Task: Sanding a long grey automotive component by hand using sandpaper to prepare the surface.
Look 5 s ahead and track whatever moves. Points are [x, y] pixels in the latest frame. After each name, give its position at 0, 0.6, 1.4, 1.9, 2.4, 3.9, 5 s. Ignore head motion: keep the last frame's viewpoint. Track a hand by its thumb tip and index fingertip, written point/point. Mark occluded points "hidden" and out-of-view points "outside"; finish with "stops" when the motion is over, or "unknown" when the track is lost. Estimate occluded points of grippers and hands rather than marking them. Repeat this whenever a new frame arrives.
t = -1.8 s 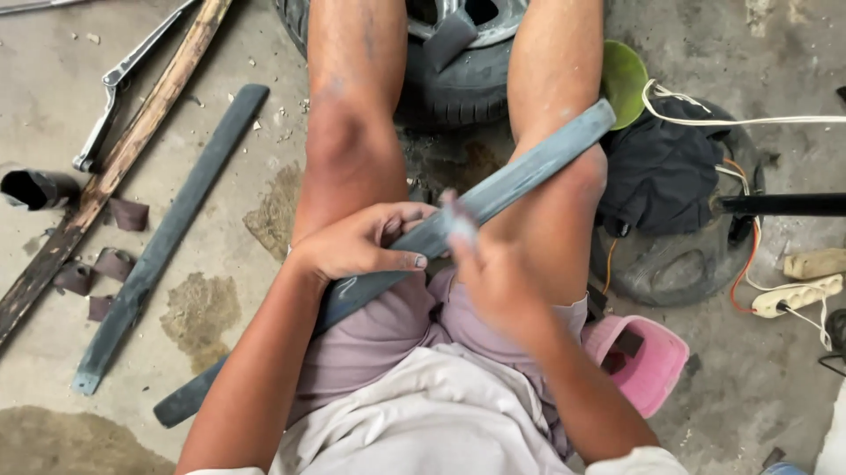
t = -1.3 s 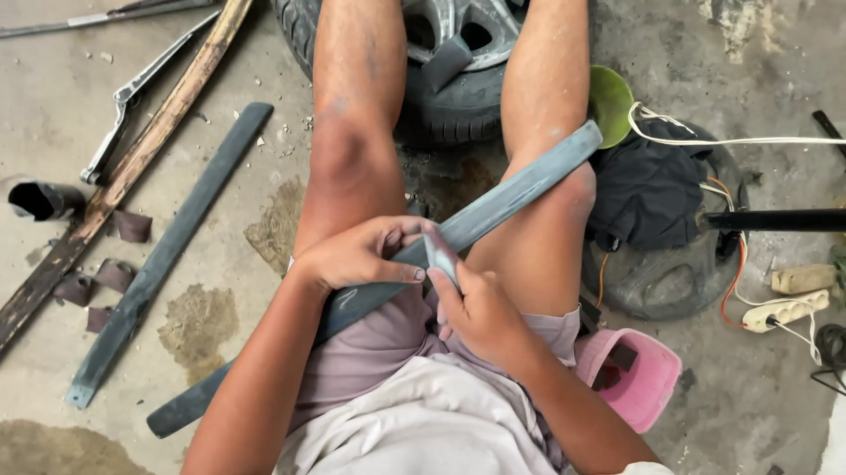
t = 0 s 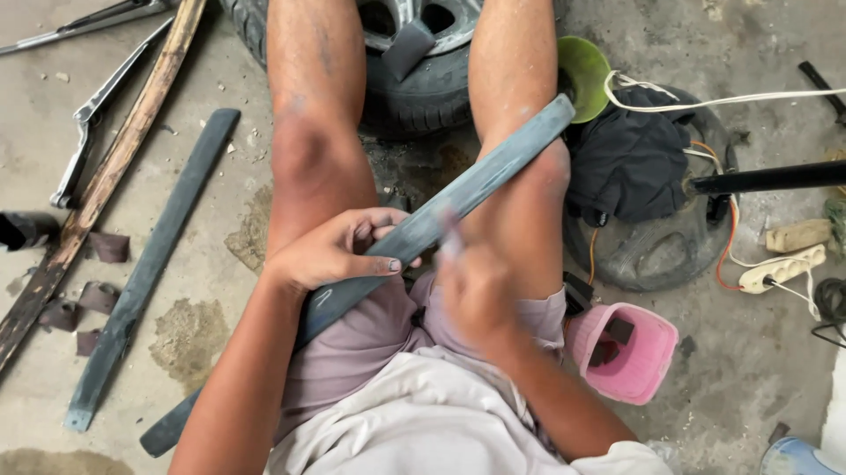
folded piece of sandpaper: [451, 235] [442, 225] [445, 224] [484, 182] [493, 185] [566, 198] [473, 219]
right hand: [433, 251]/[449, 275] [422, 240]/[433, 275] [444, 241]/[431, 265] [483, 197]/[461, 213] [492, 191]/[473, 227] [569, 209]/[557, 186] [489, 207]/[464, 187]

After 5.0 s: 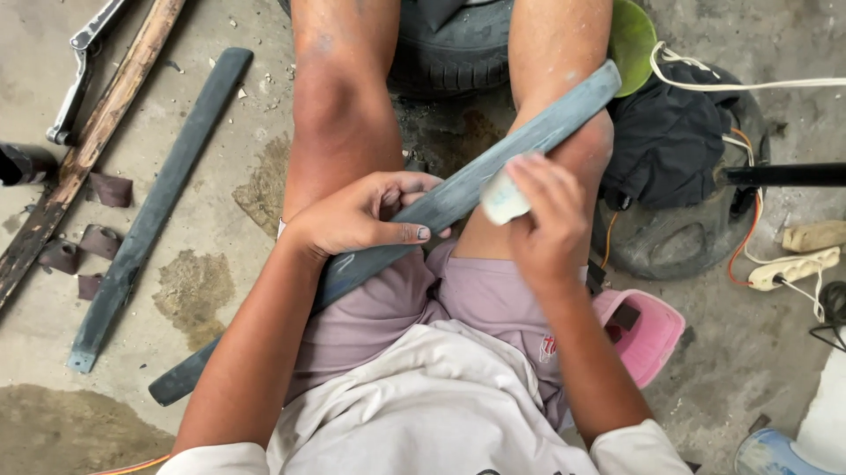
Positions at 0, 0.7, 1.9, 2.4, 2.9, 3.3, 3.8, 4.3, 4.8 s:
folded piece of sandpaper: [506, 198] [496, 214] [436, 260] [431, 264] [434, 259] [526, 189] [520, 195] [489, 208] [645, 163]
left hand: [430, 238]/[453, 204] [424, 202]/[450, 199] [422, 204]/[448, 205] [419, 202]/[442, 205] [422, 200]/[443, 207] [421, 205]/[440, 211] [420, 202]/[438, 209] [412, 204]/[432, 211] [402, 213]/[434, 202]
right hand: [524, 187]/[501, 163] [504, 193]/[488, 181] [448, 246]/[420, 235] [449, 249]/[415, 240] [445, 241]/[426, 231] [526, 187]/[517, 167] [517, 193]/[507, 173] [501, 207]/[487, 190] [631, 178]/[643, 161]

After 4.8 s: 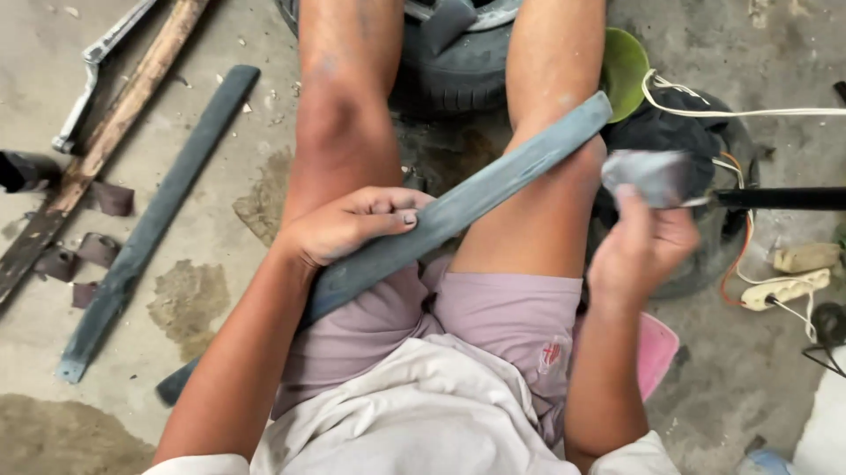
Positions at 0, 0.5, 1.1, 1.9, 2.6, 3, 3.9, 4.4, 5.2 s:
long curved grey trim strip: [397, 248] [425, 270] [444, 351] [402, 224] [463, 240] [479, 180] [393, 207] [357, 219] [371, 213]
folded piece of sandpaper: [645, 178] [612, 232] [665, 332] [588, 228] [661, 199] [612, 203] [588, 167] [553, 136] [542, 131]
left hand: [407, 223]/[438, 213] [392, 269]/[442, 259] [330, 362]/[398, 357] [402, 259]/[427, 212] [480, 281]/[478, 206] [509, 206]/[497, 155] [468, 200]/[457, 145] [455, 177]/[451, 137] [454, 186]/[456, 144]
right hand: [631, 193]/[643, 177] [599, 258]/[613, 210] [665, 374]/[666, 309] [565, 250]/[580, 206] [685, 220]/[653, 174] [594, 207]/[605, 175] [566, 186]/[575, 162] [534, 159]/[519, 121] [523, 168]/[511, 123]

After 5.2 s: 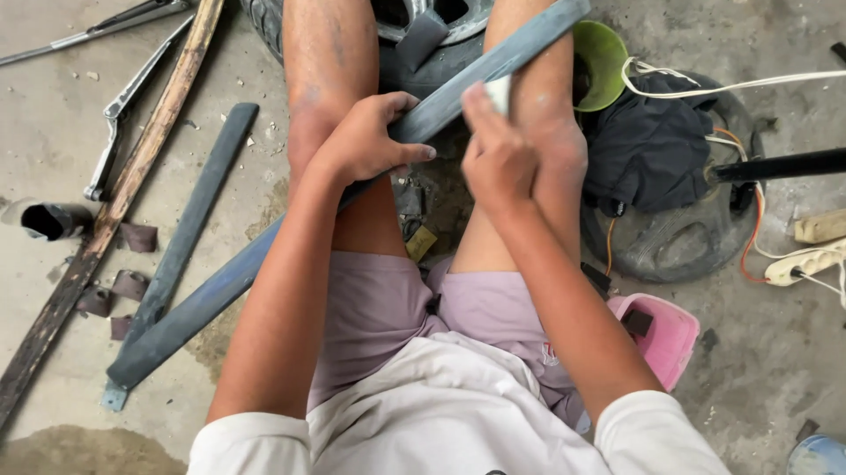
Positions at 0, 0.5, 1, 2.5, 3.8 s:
long curved grey trim strip: [350, 193] [350, 200] [341, 198] [343, 198] [363, 206]
folded piece of sandpaper: [496, 98] [487, 111] [482, 112] [473, 115] [482, 119]
left hand: [423, 158]/[420, 121] [424, 155]/[419, 122] [418, 158]/[414, 122] [422, 151]/[424, 118] [440, 167]/[442, 131]
right hand: [486, 136]/[466, 94] [478, 135]/[450, 107] [469, 146]/[450, 108] [459, 151]/[442, 106] [469, 157]/[456, 130]

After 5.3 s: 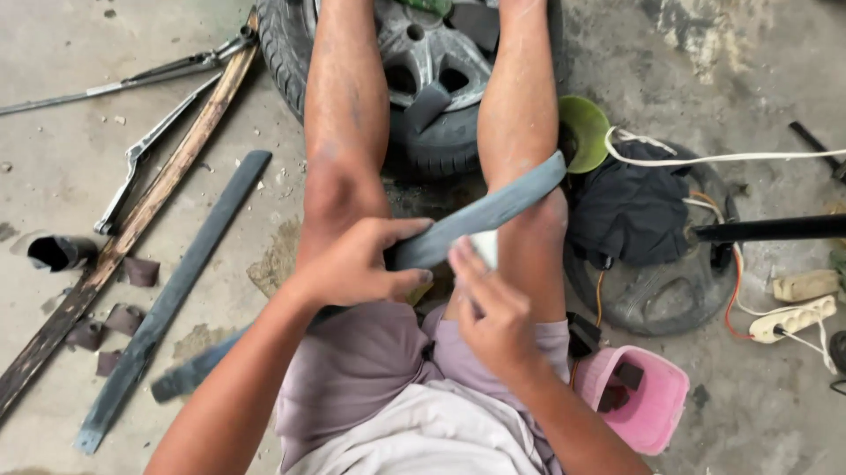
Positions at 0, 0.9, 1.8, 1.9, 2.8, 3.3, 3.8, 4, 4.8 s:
long curved grey trim strip: [370, 277] [361, 294] [365, 292] [364, 289] [362, 292] [366, 288] stops
folded piece of sandpaper: [482, 251] [495, 225] [469, 236] [436, 252] [479, 224] [467, 242] [445, 247] [432, 258] [484, 226]
left hand: [415, 278]/[434, 229] [409, 296]/[411, 238] [411, 296]/[412, 238] [405, 296]/[409, 239] [409, 298]/[410, 239] stops
right hand: [461, 274]/[443, 250] [473, 246]/[466, 218] [447, 261]/[434, 241] [427, 282]/[405, 264] [466, 251]/[456, 229] [458, 268]/[443, 244] [441, 274]/[423, 256] [437, 278]/[420, 257] [468, 250]/[460, 226]

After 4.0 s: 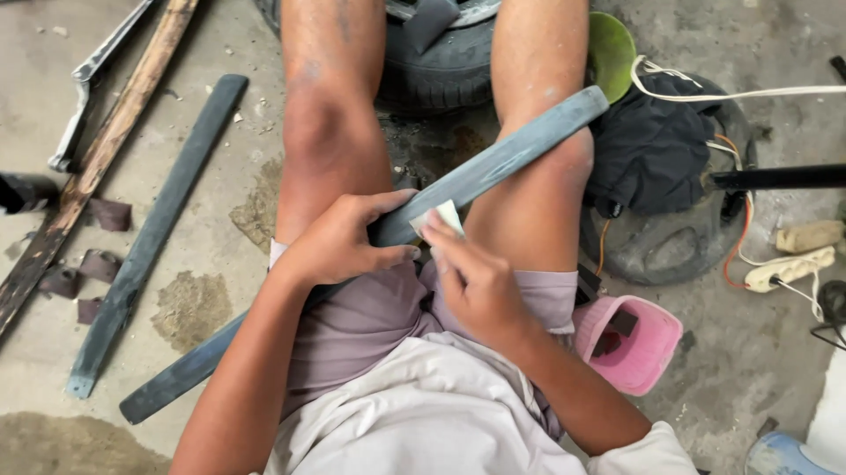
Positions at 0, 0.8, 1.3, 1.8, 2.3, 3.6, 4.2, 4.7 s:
folded piece of sandpaper: [443, 220] [504, 184] [512, 172] [444, 216] [463, 205] [520, 197] [451, 223] [438, 225]
right hand: [448, 242]/[430, 218] [484, 211]/[476, 183] [497, 200]/[488, 175] [439, 249]/[424, 233] [442, 244]/[433, 227] [494, 210]/[505, 188] [450, 232]/[447, 213] [454, 218]/[440, 208]

